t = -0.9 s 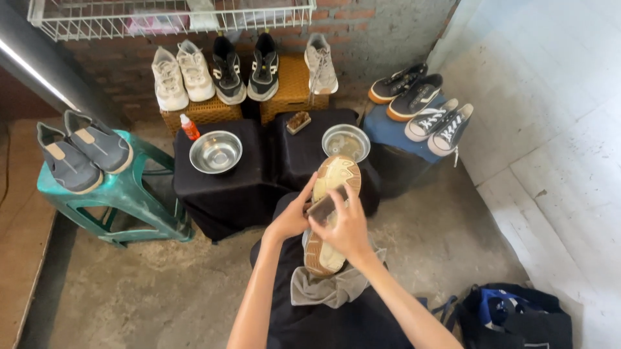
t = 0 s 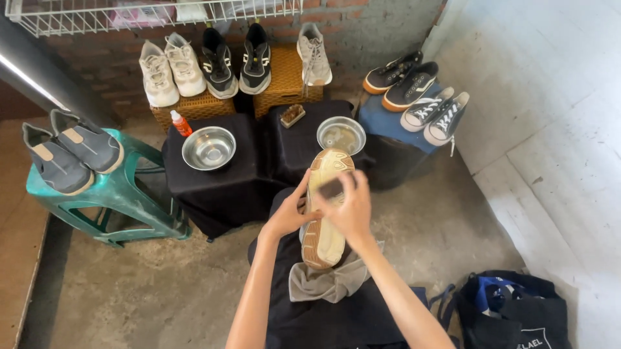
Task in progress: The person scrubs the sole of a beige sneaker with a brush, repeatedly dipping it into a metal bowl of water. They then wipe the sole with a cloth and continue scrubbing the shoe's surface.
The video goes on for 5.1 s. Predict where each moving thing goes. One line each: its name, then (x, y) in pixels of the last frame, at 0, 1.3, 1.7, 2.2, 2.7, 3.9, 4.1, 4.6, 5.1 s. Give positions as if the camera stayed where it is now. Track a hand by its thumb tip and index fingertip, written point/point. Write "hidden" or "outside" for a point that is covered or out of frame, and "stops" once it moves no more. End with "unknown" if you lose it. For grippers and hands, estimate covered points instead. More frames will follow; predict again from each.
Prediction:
dark rectangular scrub brush: (335, 187) (328, 186) (328, 186) (324, 197) (346, 177) (319, 188) (324, 182) (314, 188) (320, 179)
gray cloth: (330, 279) (330, 279) (330, 279) (330, 279) (330, 279) (337, 237) (323, 205) (336, 296) (338, 298)
left hand: (326, 216)/(312, 167) (323, 215)/(316, 172) (324, 215)/(313, 171) (322, 212)/(313, 172) (330, 212)/(317, 167) (324, 198)/(319, 175) (321, 203)/(314, 177) (318, 199)/(314, 177) (319, 206)/(308, 174)
right hand: (314, 194)/(336, 174) (311, 193)/(333, 173) (307, 195)/(329, 176) (307, 208)/(328, 184) (327, 186)/(348, 165) (353, 231)/(347, 218) (325, 212)/(327, 203) (302, 301)/(297, 272) (305, 197)/(325, 161)

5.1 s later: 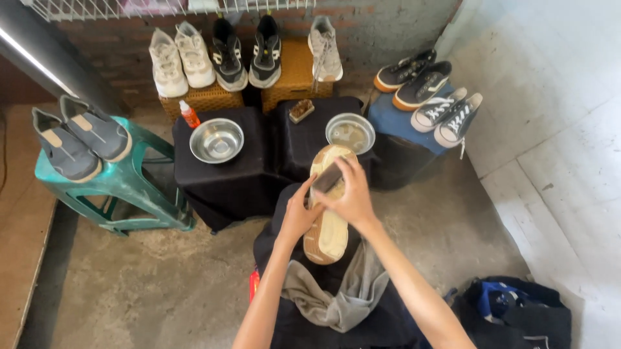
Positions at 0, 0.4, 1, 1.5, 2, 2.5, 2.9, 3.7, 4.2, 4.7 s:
dark rectangular scrub brush: (329, 177) (339, 170) (339, 179) (340, 178) (352, 171) (328, 189) (326, 185) (345, 155) (340, 160) (324, 165)
left hand: (326, 205)/(316, 172) (335, 206)/(311, 171) (332, 209)/(313, 172) (335, 206)/(320, 169) (338, 206)/(313, 171) (337, 207)/(309, 171) (334, 207)/(305, 170) (339, 204)/(315, 174) (335, 205)/(314, 177) (331, 202)/(319, 182)
right hand: (313, 195)/(334, 159) (323, 183)/(334, 157) (318, 198)/(330, 169) (322, 189)/(340, 163) (334, 181)/(353, 154) (309, 207)/(322, 174) (314, 205)/(318, 169) (328, 161)/(349, 139) (323, 171)/(337, 142) (310, 179)/(322, 148)

